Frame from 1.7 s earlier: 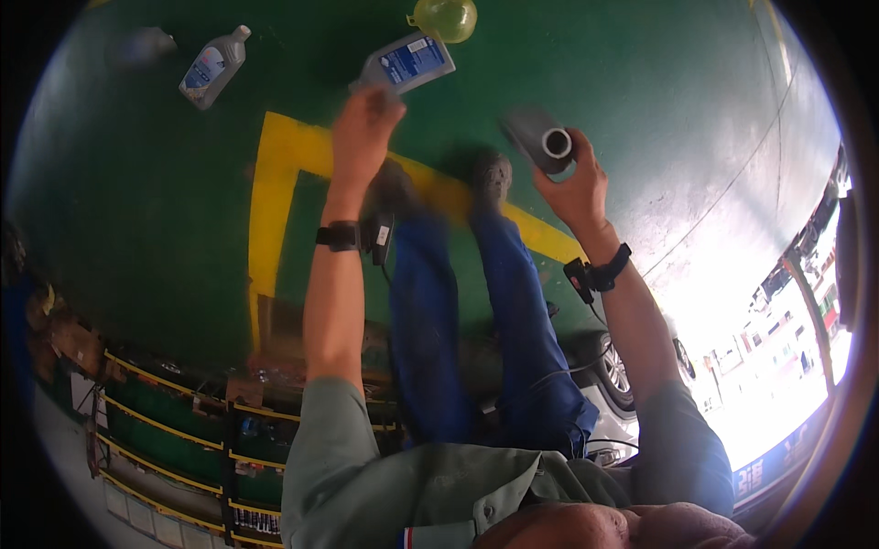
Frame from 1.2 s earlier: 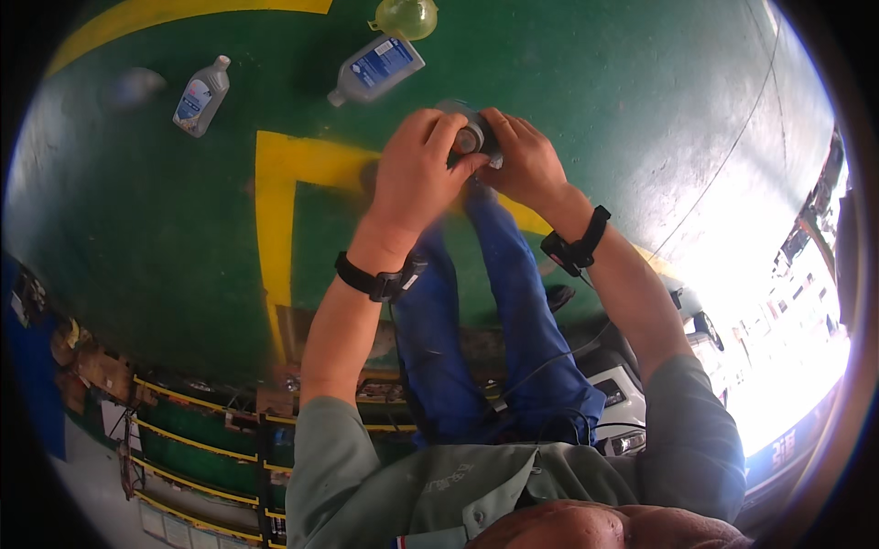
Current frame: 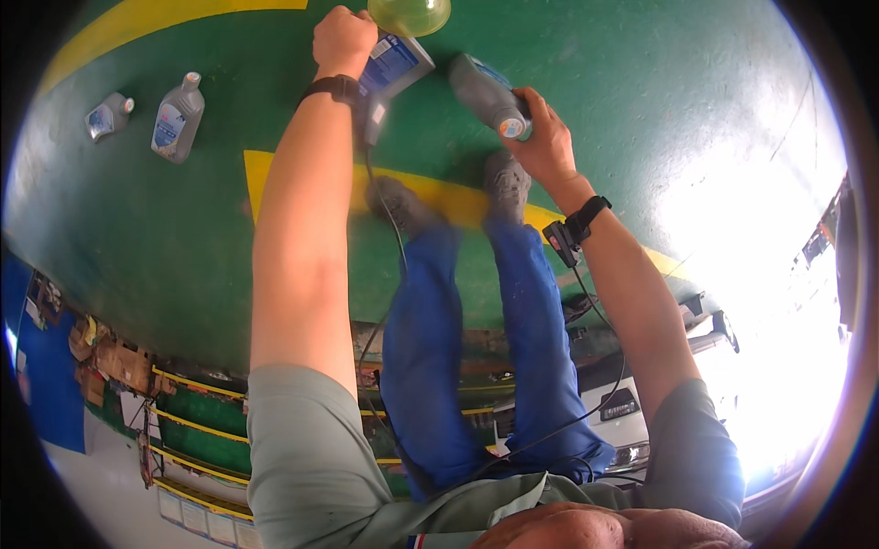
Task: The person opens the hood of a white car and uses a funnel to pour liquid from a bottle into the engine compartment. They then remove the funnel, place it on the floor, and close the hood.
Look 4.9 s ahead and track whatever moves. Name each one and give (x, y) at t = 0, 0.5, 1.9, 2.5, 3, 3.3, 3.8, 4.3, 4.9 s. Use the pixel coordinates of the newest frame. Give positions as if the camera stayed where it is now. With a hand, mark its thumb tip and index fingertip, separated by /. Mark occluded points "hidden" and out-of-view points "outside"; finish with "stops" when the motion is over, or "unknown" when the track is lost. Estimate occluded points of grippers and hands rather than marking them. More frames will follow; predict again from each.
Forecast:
gray plastic oil bottle: (489, 95) (489, 93) (459, 79) (459, 79) (459, 79) (459, 79) (459, 79) hidden hidden
round oil bottle cap: (512, 128) (514, 126) (686, 513) hidden hidden hidden hidden hidden hidden
translucent yellow funnel: (409, 12) (375, 87) (359, 70) (359, 70) (359, 70) (359, 70) (359, 70) hidden hidden
left hand: (362, 11)/(351, 21) (329, 107)/(327, 114) (166, 321)/(173, 325) (134, 284)/(160, 283) (547, 408)/(516, 394) (480, 381)/(455, 362) (582, 261)/(544, 276) (678, 249)/(650, 254) (676, 317)/(646, 313)
right hand: (504, 127)/(518, 88) (505, 126)/(519, 88) (717, 460)/(680, 466) (608, 536)/(594, 541) (532, 522)/(529, 522) (529, 501)/(529, 503) (526, 537)/(524, 539) outside (453, 533)/(448, 533)

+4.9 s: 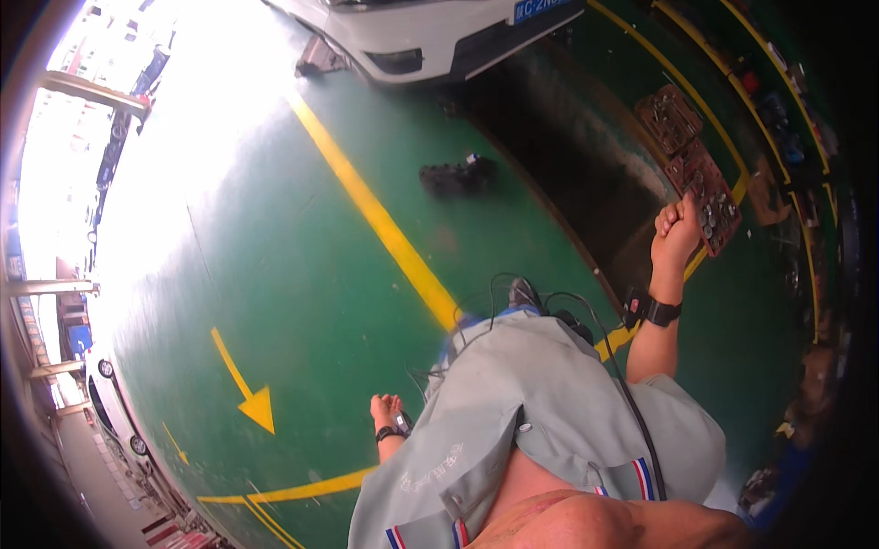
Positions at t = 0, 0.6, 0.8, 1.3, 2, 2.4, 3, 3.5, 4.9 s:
left hand: (373, 393)/(385, 394) (360, 359)/(369, 362) (329, 309)/(337, 312) (326, 291)/(331, 295) (306, 247)/(311, 252) (298, 164)/(301, 171) (333, 112)/(332, 116) (336, 115)/(338, 117) (319, 170)/(313, 177)
right hand: (686, 190)/(681, 215) (639, 136)/(636, 160) (599, 103)/(596, 128) (574, 81)/(568, 104) (537, 20)/(533, 36) (537, 20)/(527, 32) (510, 231)/(531, 235) (534, 319)/(548, 330) (562, 237)/(581, 236)

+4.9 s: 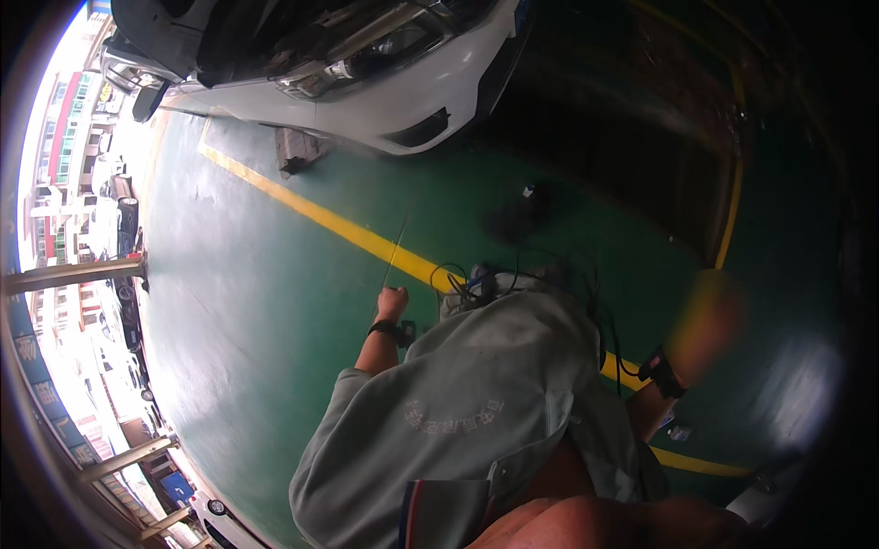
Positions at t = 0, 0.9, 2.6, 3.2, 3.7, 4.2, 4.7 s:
left hand: (402, 288)/(395, 296) (391, 310)/(390, 320) (517, 208)/(510, 203) (660, 156)/(651, 155) (711, 210)/(703, 210) (771, 188)/(766, 189) (778, 179)/(774, 174)
right hand: (714, 295)/(727, 287) (681, 303)/(681, 278) (738, 383)/(739, 375) (763, 384)/(767, 382) (827, 341)/(829, 338) unknown

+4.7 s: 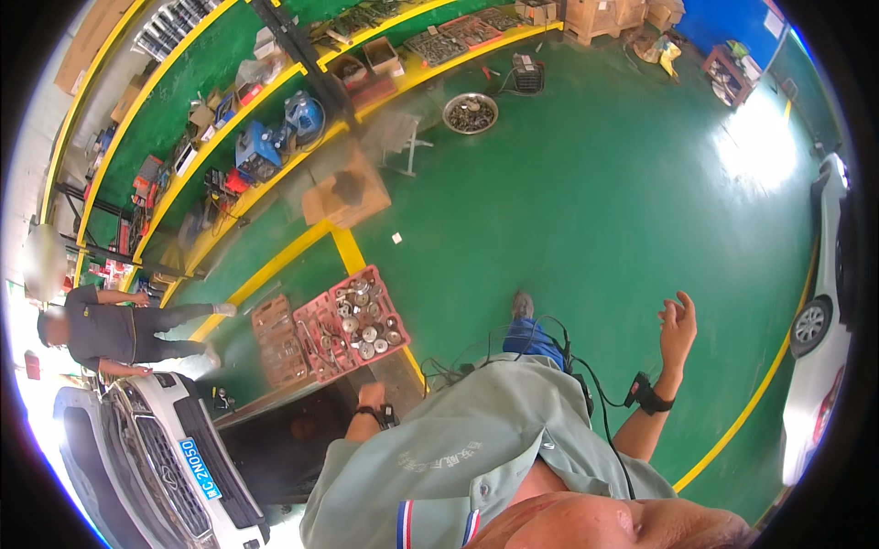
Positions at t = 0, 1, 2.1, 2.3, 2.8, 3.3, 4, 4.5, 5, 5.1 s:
left hand: (385, 397)/(378, 396) (374, 217)/(377, 221) (404, 217)/(400, 220) (385, 207)/(383, 209) (407, 207)/(409, 209) (413, 165)/(420, 165) (476, 229)/(483, 232) (445, 278)/(444, 277) (435, 269)/(442, 274) (428, 273)/(435, 275)
right hand: (673, 305)/(678, 292) (564, 55)/(561, 56) outside/(450, 0) (442, 2)/(440, 4) (406, 13)/(406, 17) (390, 24)/(389, 28) (339, 61)/(340, 66) (291, 95)/(291, 99) (256, 123)/(258, 127) (254, 125)/(256, 130)

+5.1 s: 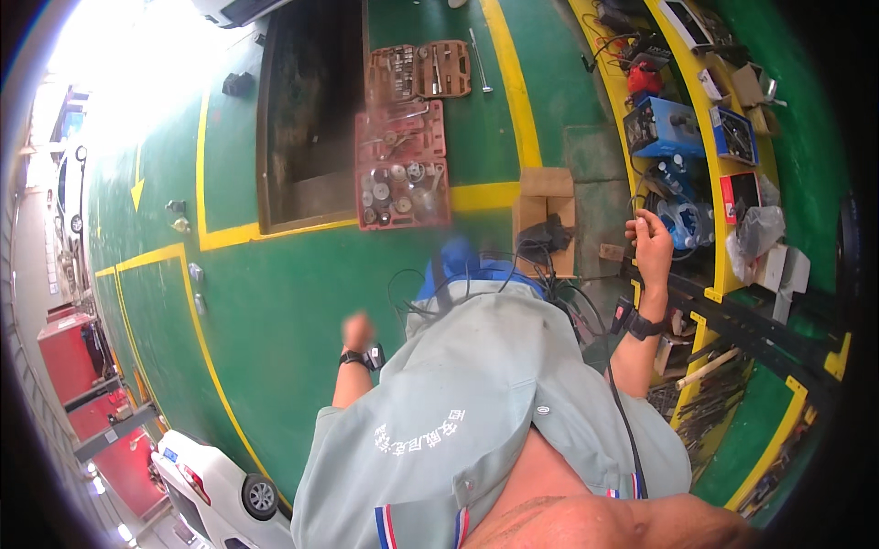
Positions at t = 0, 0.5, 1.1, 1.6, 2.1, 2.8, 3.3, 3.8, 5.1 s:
left hand: (367, 317)/(366, 320) (371, 311)/(376, 315) (371, 222)/(374, 226) (365, 165)/(369, 175) (399, 144)/(399, 151) (428, 104)/(431, 107) (398, 68)/(403, 72) outside outside
right hand: (641, 219)/(637, 212) (630, 185)/(625, 181) (598, 67)/(594, 66) outside/(564, 3) outside outside outside outside outside

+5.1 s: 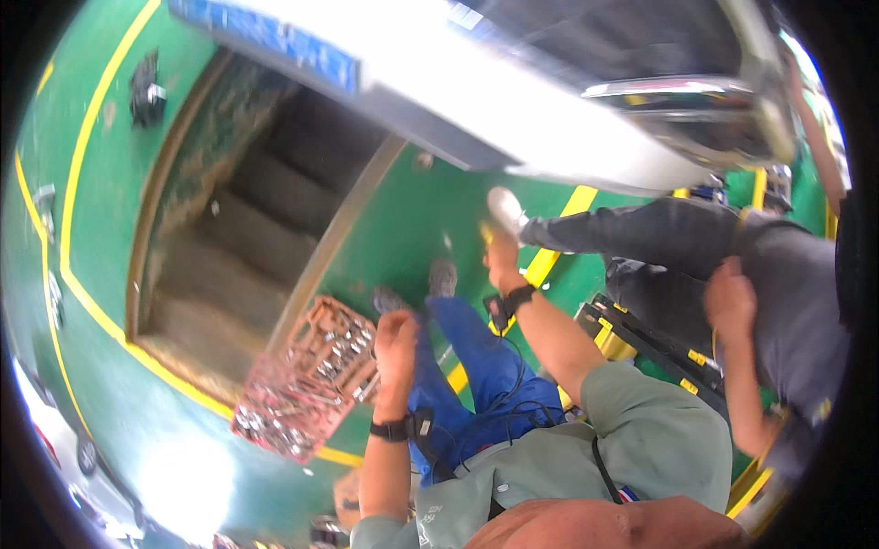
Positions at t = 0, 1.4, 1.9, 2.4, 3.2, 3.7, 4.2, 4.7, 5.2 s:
yellow-handled screwdriver: (486, 235) (813, 155) hidden hidden hidden hidden hidden hidden hidden

